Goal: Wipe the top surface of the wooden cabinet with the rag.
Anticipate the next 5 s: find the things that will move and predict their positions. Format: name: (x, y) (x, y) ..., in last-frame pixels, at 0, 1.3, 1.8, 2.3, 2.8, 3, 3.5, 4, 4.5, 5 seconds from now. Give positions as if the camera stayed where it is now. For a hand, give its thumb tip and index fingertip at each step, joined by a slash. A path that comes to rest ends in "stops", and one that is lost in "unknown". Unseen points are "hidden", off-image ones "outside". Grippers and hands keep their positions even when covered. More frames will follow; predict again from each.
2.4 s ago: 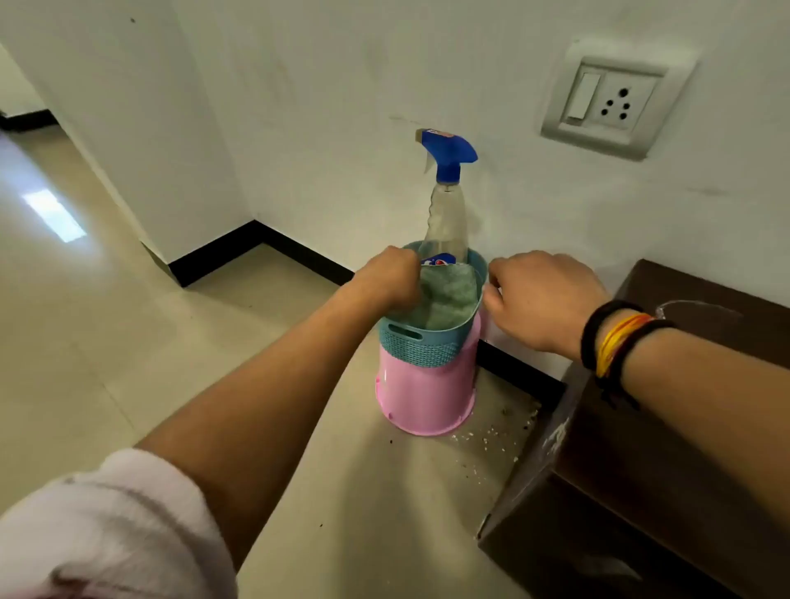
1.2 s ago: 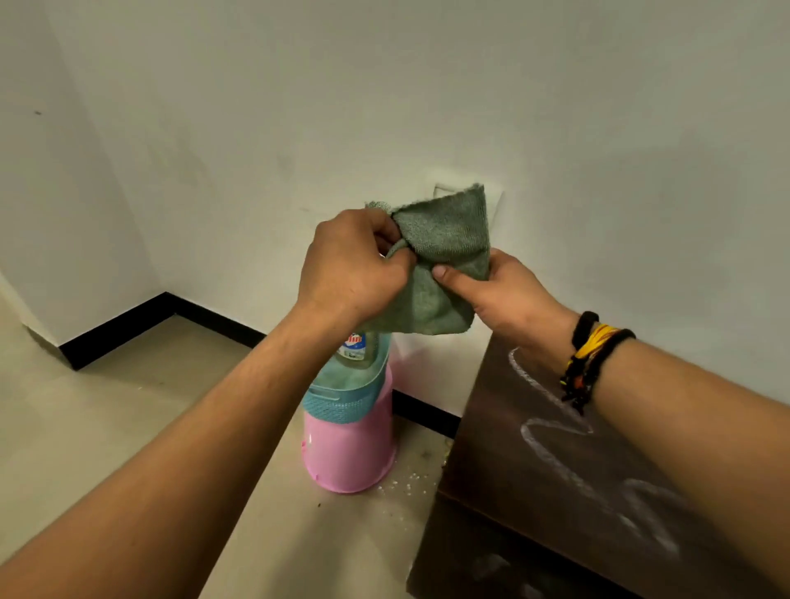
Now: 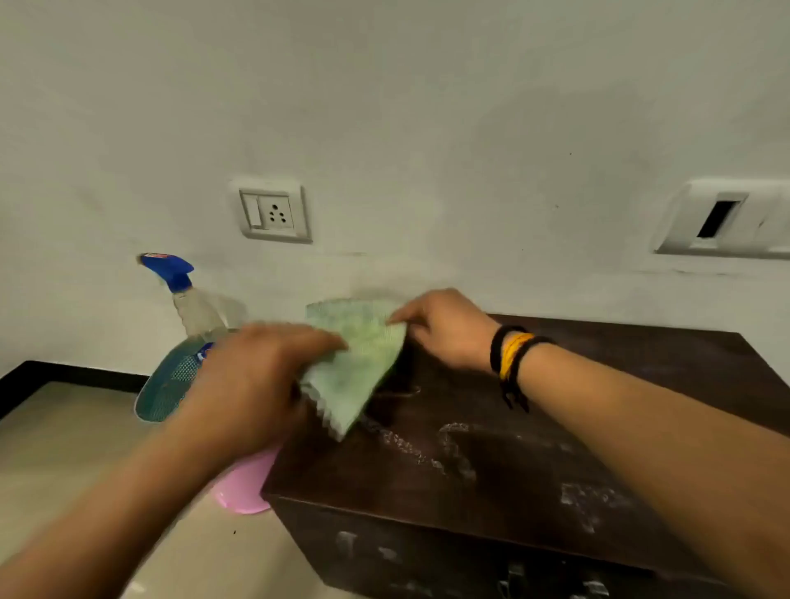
green rag: (354, 356) (377, 338) (364, 362) (365, 338) (391, 395) (347, 407) (367, 399) (421, 445) (413, 440) (442, 404)
left hand: (300, 386)/(347, 351) (410, 333)/(407, 306) (402, 355)/(399, 322) (397, 331)/(394, 305) (434, 389)/(431, 349) (388, 401)/(380, 358) (412, 388)/(405, 350) (467, 447)/(471, 400) (460, 450)/(470, 403) (483, 408)/(496, 373)
right hand: (409, 329)/(391, 324) (439, 359)/(440, 326) (440, 356)/(441, 321) (448, 362)/(445, 326) (456, 369)/(450, 329) (459, 375)/(452, 335) (476, 388)/(467, 346) (499, 413)/(491, 361) (539, 428)/(516, 373) (544, 434)/(520, 374)

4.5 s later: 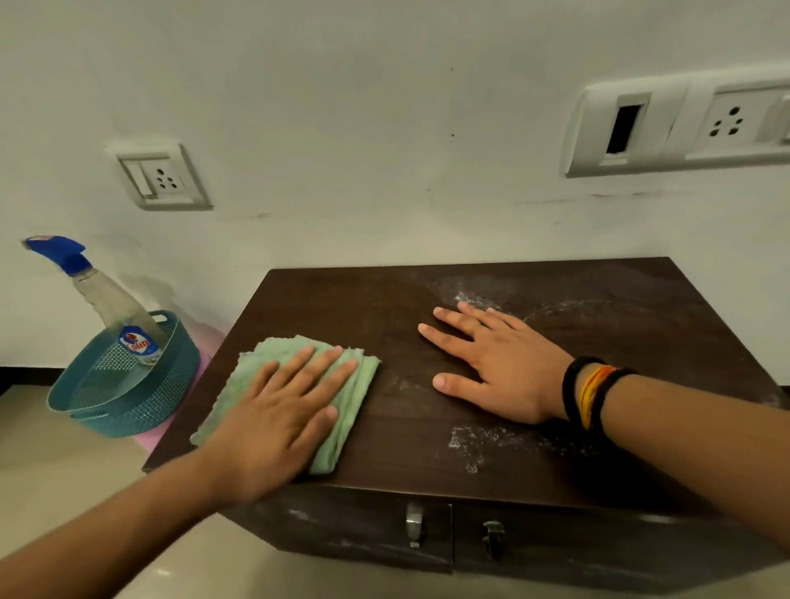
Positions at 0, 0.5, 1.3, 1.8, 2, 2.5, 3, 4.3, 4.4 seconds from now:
green rag: (290, 399) (328, 359) (388, 392) (369, 393) (403, 361) (484, 443) (429, 399) (451, 341) (499, 327)
left hand: (338, 404)/(362, 355) (371, 359)/(392, 322) (432, 406)/(459, 361) (419, 406)/(442, 356) (449, 371)/(467, 327) (523, 468)/(567, 420) (486, 417)/(510, 366) (509, 335)/(506, 298) (552, 325)/(554, 291)
right hand: (435, 373)/(421, 321) (437, 379)/(425, 321) (465, 379)/(448, 318) (495, 366)/(469, 312) (501, 357)/(475, 313) (526, 352)/(500, 310) (550, 355)/(530, 302) (614, 344)/(588, 294) (608, 345)/(584, 293)

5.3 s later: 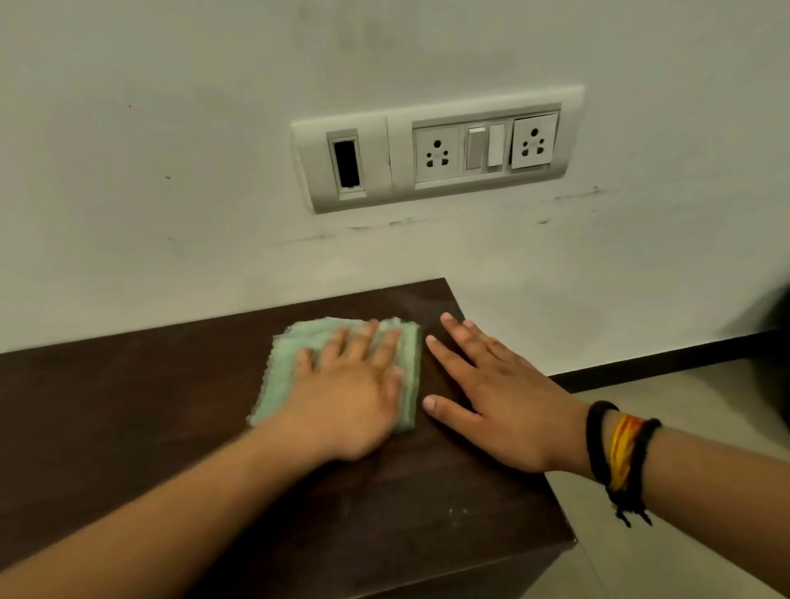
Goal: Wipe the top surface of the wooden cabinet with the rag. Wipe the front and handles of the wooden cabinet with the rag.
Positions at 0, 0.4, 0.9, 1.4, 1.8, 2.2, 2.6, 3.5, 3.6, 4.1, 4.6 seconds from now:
green rag: (337, 373) (394, 353) (384, 351) (312, 547) (178, 557) (112, 597) outside outside outside outside outside
left hand: (396, 359)/(396, 316) (447, 349)/(453, 309) (434, 345)/(436, 307) (387, 542)/(393, 446) (243, 549)/(264, 458) (178, 585)/(195, 492) outside/(88, 555) outside outside outside outside
right hand: (428, 391)/(431, 325) (473, 357)/(476, 308) (469, 361)/(472, 300) (489, 371)/(477, 317) (353, 454)/(354, 369) (211, 588)/(247, 458) outside/(111, 514) outside/(5, 566) outside outside outside

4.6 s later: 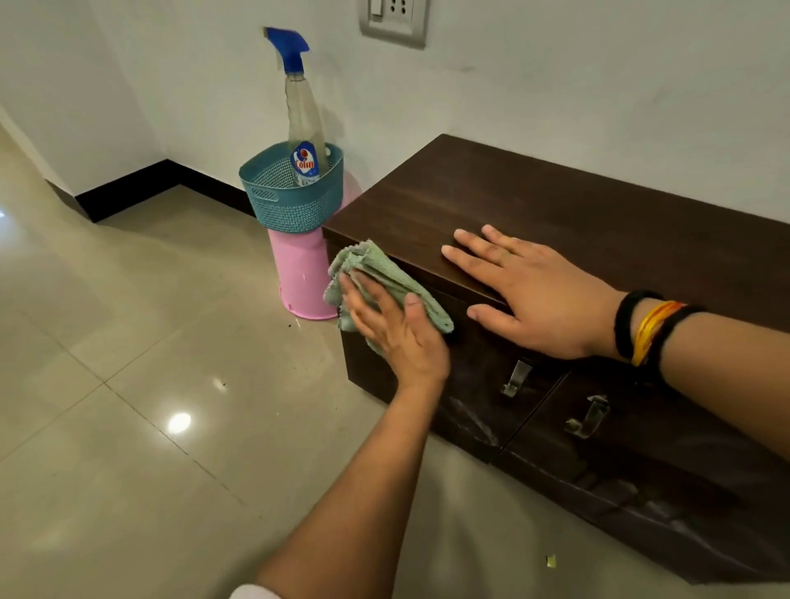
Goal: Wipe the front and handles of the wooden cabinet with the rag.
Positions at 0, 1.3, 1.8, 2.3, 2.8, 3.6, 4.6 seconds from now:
green rag: (380, 288) (450, 400) (493, 438) (410, 326) (436, 375) (502, 434) (593, 481)
left hand: (406, 292)/(355, 272) (468, 396)/(420, 391) (514, 438)/(464, 423) (445, 334)/(402, 305) (467, 388)/(437, 352) (521, 433)/(473, 417) (628, 483)/(568, 453)
right hand: (465, 304)/(444, 243) (469, 306)/(446, 241) (469, 305)/(447, 241) (468, 303)/(449, 242) (470, 304)/(448, 241) (480, 300)/(461, 248) outside/(741, 351)

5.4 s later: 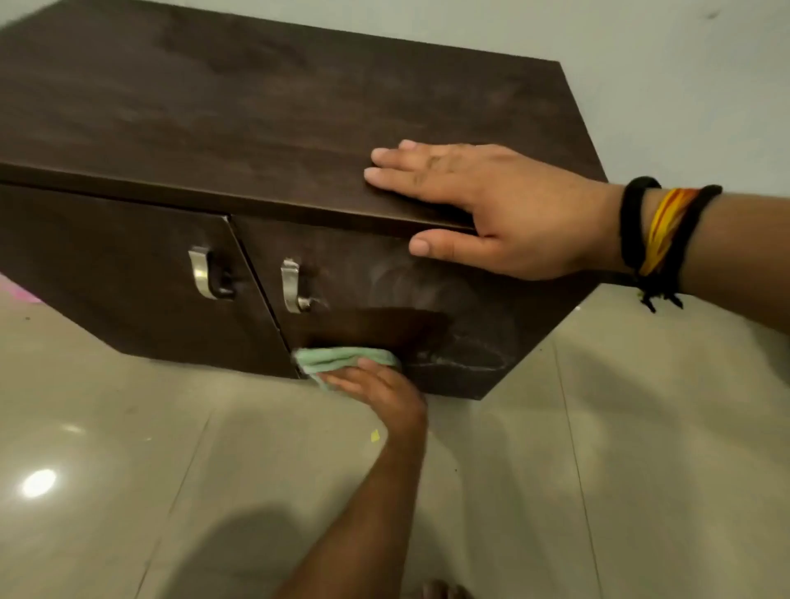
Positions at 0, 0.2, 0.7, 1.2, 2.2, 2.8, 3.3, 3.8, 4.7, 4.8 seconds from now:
green rag: (343, 364) (398, 333) (417, 296) (398, 284) (467, 350) (397, 365) (245, 348) (150, 299) (199, 280) (201, 275)
left hand: (352, 369)/(331, 371) (444, 335)/(389, 322) (447, 325)/(439, 277) (453, 299)/(386, 261) (463, 385)/(504, 360) (363, 374)/(410, 370) (241, 391)/(278, 344) (123, 296)/(133, 275) (191, 273)/(193, 289) (193, 262)/(193, 282)
right hand: (412, 233)/(372, 164) (414, 226)/(374, 165) (437, 188)/(389, 174) (447, 172)/(401, 172) (445, 179)/(400, 170) (444, 174)/(393, 166) (427, 183)/(379, 159) (210, 242)/(149, 162) (182, 243)/(118, 118) (181, 243)/(118, 119)

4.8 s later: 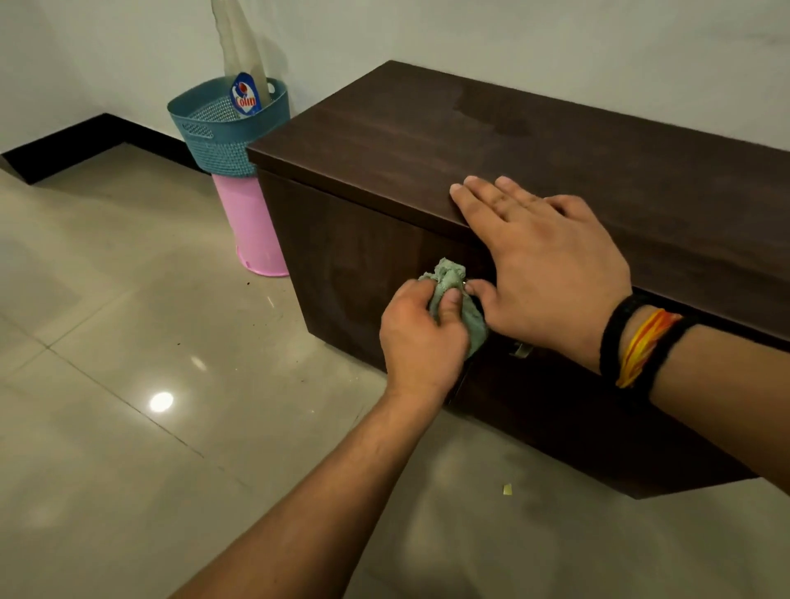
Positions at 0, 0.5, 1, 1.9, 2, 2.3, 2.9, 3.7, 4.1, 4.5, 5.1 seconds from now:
green rag: (453, 304) (446, 313) (447, 317) (449, 313) (448, 316) (449, 384) (519, 349) (514, 353) (517, 351) (520, 345) (507, 358)
left hand: (449, 291)/(446, 308) (446, 319)/(446, 321) (449, 311)/(446, 307) (449, 294)/(450, 301) (452, 302)/(450, 308) (447, 369)/(448, 375) (513, 333)/(510, 325) (515, 351)/(508, 350) (522, 350)/(511, 344) (533, 343)/(512, 339) (493, 368)/(495, 354)
right hand: (465, 278)/(460, 176) (465, 281)/(460, 179) (465, 281)/(459, 180) (480, 288)/(468, 294) (477, 288)/(468, 295) (561, 298)/(551, 283) (554, 343)/(541, 319) (559, 345)/(543, 322) (554, 339)/(546, 327) (553, 341)/(551, 334) (560, 342)/(546, 324)

